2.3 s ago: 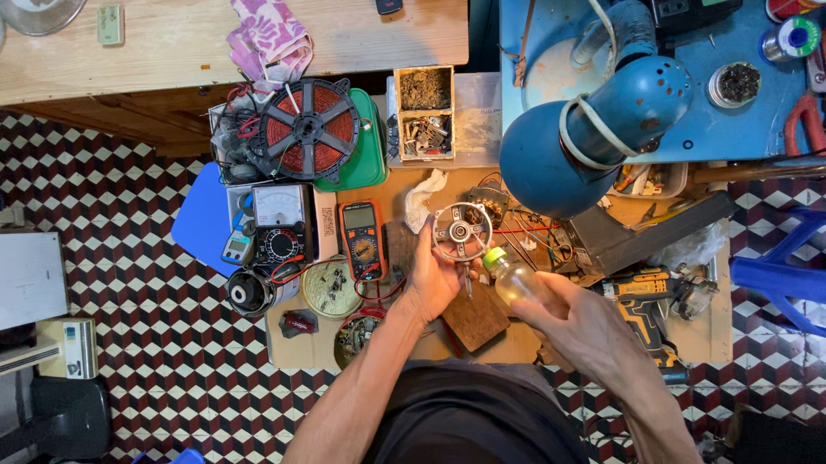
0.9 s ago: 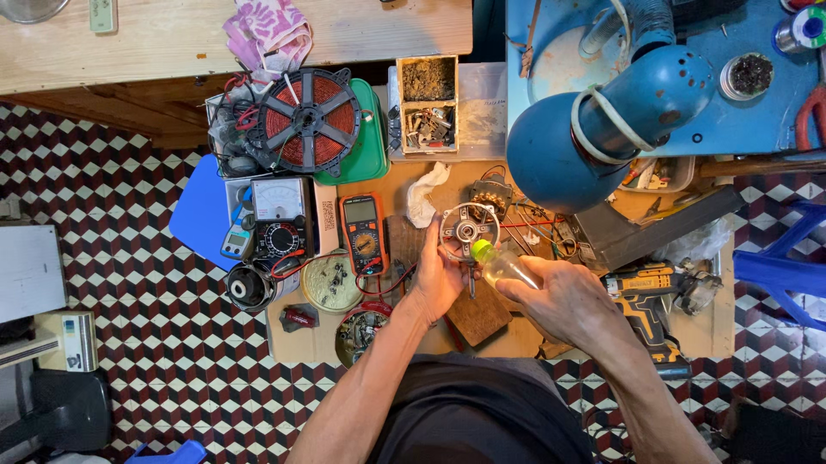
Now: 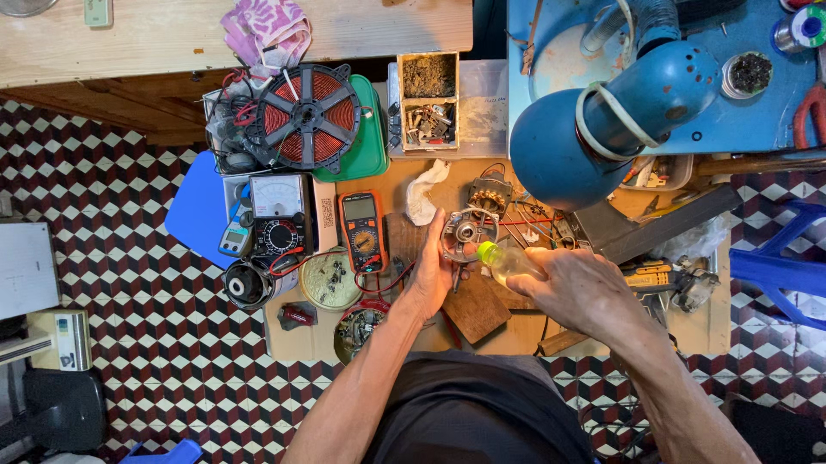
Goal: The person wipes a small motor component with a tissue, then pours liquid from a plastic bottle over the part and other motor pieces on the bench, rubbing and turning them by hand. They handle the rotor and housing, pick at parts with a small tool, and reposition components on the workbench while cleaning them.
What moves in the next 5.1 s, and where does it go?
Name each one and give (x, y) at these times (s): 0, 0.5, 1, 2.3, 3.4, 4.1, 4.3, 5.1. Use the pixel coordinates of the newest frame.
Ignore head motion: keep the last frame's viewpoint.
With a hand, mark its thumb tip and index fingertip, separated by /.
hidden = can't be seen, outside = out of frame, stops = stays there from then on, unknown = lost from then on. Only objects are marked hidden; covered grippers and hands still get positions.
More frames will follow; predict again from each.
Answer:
clear plastic bottle with green cap: (514, 266) (519, 262) (522, 261) (512, 267) (522, 279) (557, 323) (524, 327) (516, 319)
left hand: (436, 215)/(471, 227) (442, 217)/(474, 226) (444, 218)/(471, 228) (443, 216)/(480, 232) (443, 217)/(464, 218) (487, 244)/(467, 201) (495, 250)/(470, 204) (496, 259)/(463, 206)
right hand: (514, 279)/(546, 288) (517, 277)/(547, 275) (517, 274)/(544, 275) (504, 282)/(537, 284) (510, 290)/(528, 268) (560, 307)/(552, 294) (536, 300)/(510, 312) (527, 290)/(501, 308)

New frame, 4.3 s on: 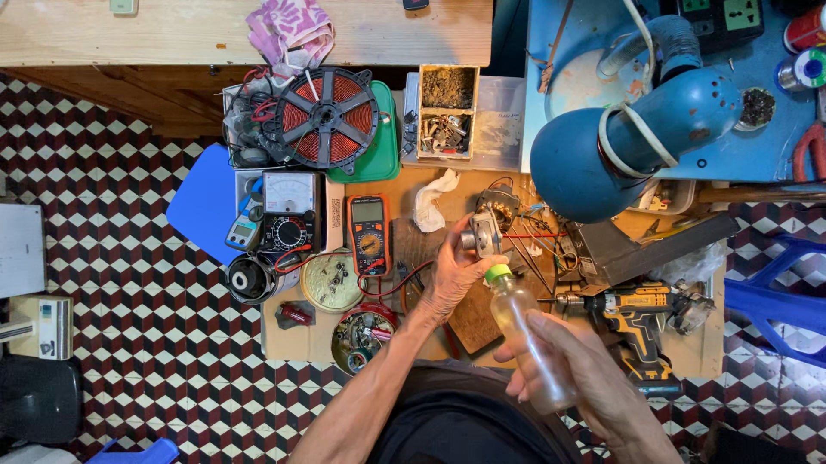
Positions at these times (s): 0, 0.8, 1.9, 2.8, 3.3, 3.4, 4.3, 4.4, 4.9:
round silver motor end cap: (483, 235) (482, 238) (477, 238) (476, 240) (474, 239) (474, 238) (469, 241) (468, 240) (429, 220)
clear plastic bottle with green cap: (527, 338) (516, 329) (507, 326) (507, 329) (505, 330) (505, 330) (500, 346) (499, 345) (647, 344)
left hand: (499, 261)/(476, 215) (500, 270)/(469, 216) (497, 273)/(461, 214) (495, 275)/(461, 215) (494, 272)/(459, 214) (493, 272)/(459, 214) (489, 277)/(457, 214) (487, 276)/(454, 213) (447, 247)/(426, 203)
right hand: (541, 311)/(512, 323) (531, 301)/(503, 319) (515, 302)/(493, 321) (518, 306)/(494, 323) (516, 303)/(492, 319) (515, 303)/(492, 320) (512, 316)/(487, 325) (508, 316)/(483, 325) (625, 349)/(629, 294)

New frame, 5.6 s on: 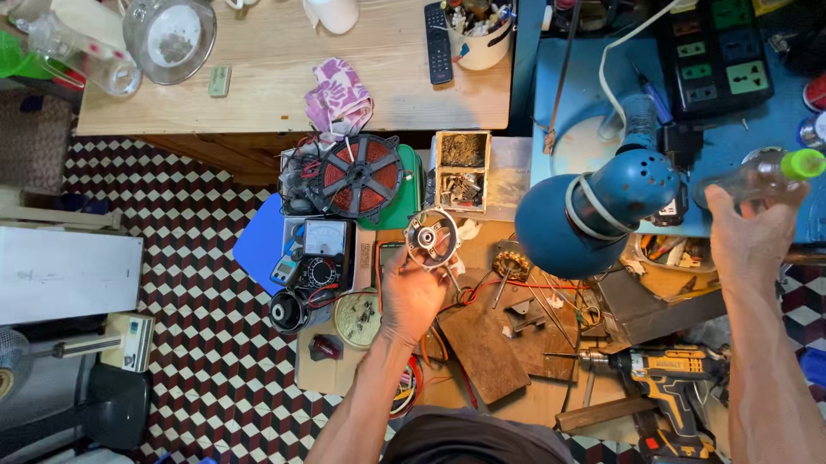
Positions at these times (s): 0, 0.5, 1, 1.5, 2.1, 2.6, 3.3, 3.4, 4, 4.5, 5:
round silver motor end cap: (431, 238) (432, 256) (435, 261) (436, 279) (446, 291) (444, 298) (440, 285) (437, 289) (418, 299) (437, 292) (435, 289)
copper-wound motor with shaft: (512, 264) (512, 264) (512, 264) (512, 264) (512, 264) (510, 259) (513, 268) (502, 272) (489, 296) (486, 292) (490, 287)
left hand: (401, 247)/(432, 239) (401, 261)/(431, 258) (407, 266)/(444, 260) (415, 290)/(436, 280) (424, 300)/(449, 293) (418, 302)/(448, 298) (419, 293)/(442, 284) (415, 297)/(436, 290) (398, 311)/(418, 296) (417, 302)/(434, 296) (415, 299)/(435, 294)
right hand: (709, 194)/(751, 173) (594, 316)/(614, 296) (549, 295)/(560, 280) (556, 257)/(558, 232) (553, 266)/(504, 243) (550, 275)/(513, 239) (541, 298)/(540, 237) (528, 301)/(526, 240) (517, 315)/(509, 257) (516, 312)/(507, 265) (516, 309)/(505, 257)

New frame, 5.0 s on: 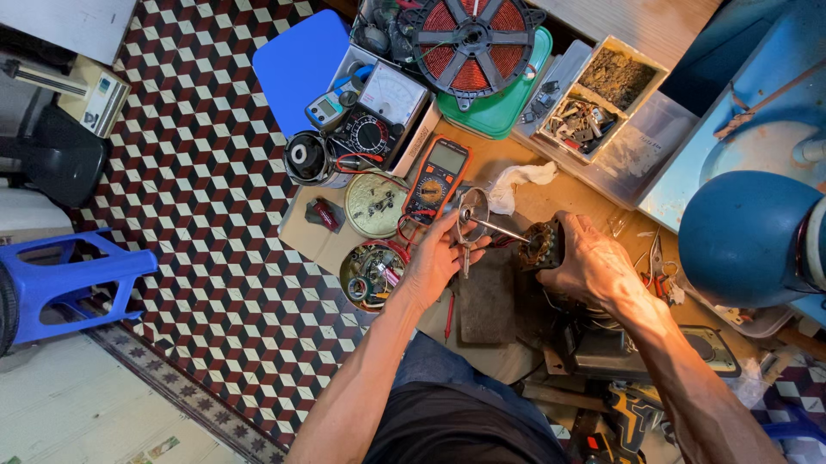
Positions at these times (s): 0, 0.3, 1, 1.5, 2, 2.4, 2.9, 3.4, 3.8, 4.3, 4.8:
round silver motor end cap: (471, 215) (467, 216) (437, 219) (351, 241) (337, 267) (381, 226) (450, 235) (474, 262) (478, 297) (486, 303) (490, 304)
copper-wound motor with shaft: (542, 245) (554, 234) (560, 211) stops
grey metal motor housing with gearbox: (693, 426) (693, 426) (693, 426) (693, 426) (693, 426) (693, 426) (693, 426) (693, 426) (659, 396) (659, 399) (646, 414)
left hand: (448, 215)/(465, 219) (443, 212)/(459, 215) (411, 222)/(436, 217) (326, 253)/(357, 238) (311, 275)/(345, 264) (352, 226)/(383, 225) (423, 221)/(443, 232) (447, 248)/(470, 257) (452, 289)/(476, 292) (462, 299)/(483, 300) (463, 299)/(487, 303)
right hand: (542, 275)/(559, 220) (554, 266)/(573, 211) (563, 241)/(576, 186) (574, 239)/(582, 180) (569, 229)/(589, 172) (683, 366)/(709, 354) (540, 437)/(567, 441) (652, 452)/(672, 452) (680, 387)/(631, 385) (678, 389)/(652, 376) (662, 409)/(644, 400)

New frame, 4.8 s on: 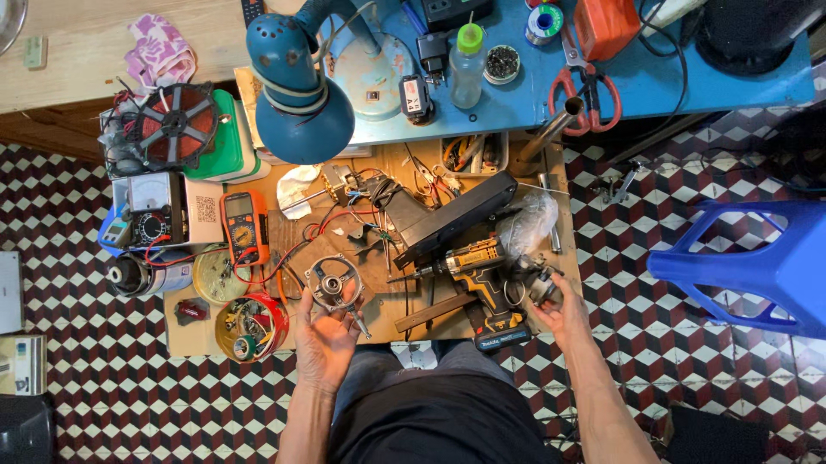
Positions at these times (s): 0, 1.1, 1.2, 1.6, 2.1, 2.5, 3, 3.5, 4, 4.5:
round silver motor end cap: (334, 284) (241, 331) (249, 327) (274, 285) (212, 375) (202, 350) (223, 293) (225, 287) (253, 280) (260, 283)
left hand: (303, 292)/(336, 286) (233, 347)/(261, 326) (240, 343)/(271, 323) (264, 299)/(287, 276) (205, 393)/(240, 361) (203, 356)/(232, 334) (221, 300)/(258, 280) (226, 295)/(263, 279) (246, 280)/(290, 273) (255, 283)/(294, 279)
right hand: (555, 273)/(552, 278) (454, 259)/(472, 235) (447, 258)/(465, 235) (457, 259)/(474, 235) (400, 293)/(403, 271) (380, 308)/(386, 294) (294, 328)/(303, 328) (291, 330)/(295, 339) (306, 328)/(302, 337) (314, 327)/(311, 338)

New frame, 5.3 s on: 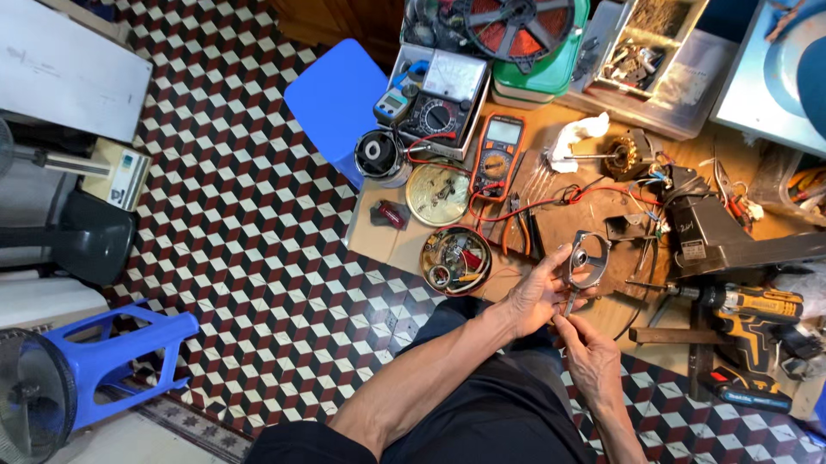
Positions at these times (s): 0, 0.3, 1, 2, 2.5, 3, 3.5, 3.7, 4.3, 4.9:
round silver motor end cap: (586, 260) (571, 261) (567, 248) (583, 245) stops
dark grey plastic fan stand: (729, 247) (729, 247) (729, 247) (723, 244) (724, 251) (730, 231) (732, 246) (718, 291) (703, 305) (702, 282)
yellow and black cordless drill: (754, 320) (754, 320) (754, 320) (715, 312) (824, 441) (758, 432) (706, 313) (678, 333) (711, 338) (711, 338)
left hand: (561, 249)/(581, 264) (541, 247)/(579, 278) (554, 273)/(552, 234) (679, 269)/(685, 219) (671, 263)/(666, 227) (667, 241)/(674, 212) (662, 263)/(669, 233) (646, 301)/(666, 270) (639, 311)/(659, 280) (641, 312)/(639, 257)
right hand: (561, 322)/(555, 321) (547, 321)/(545, 319) (589, 382)/(604, 373) (659, 342)/(703, 325) (724, 440)/(784, 463) (683, 434)/(729, 455) (650, 332)/(697, 329) (644, 339)/(688, 337) (753, 357)/(757, 356) (674, 241)/(667, 222)

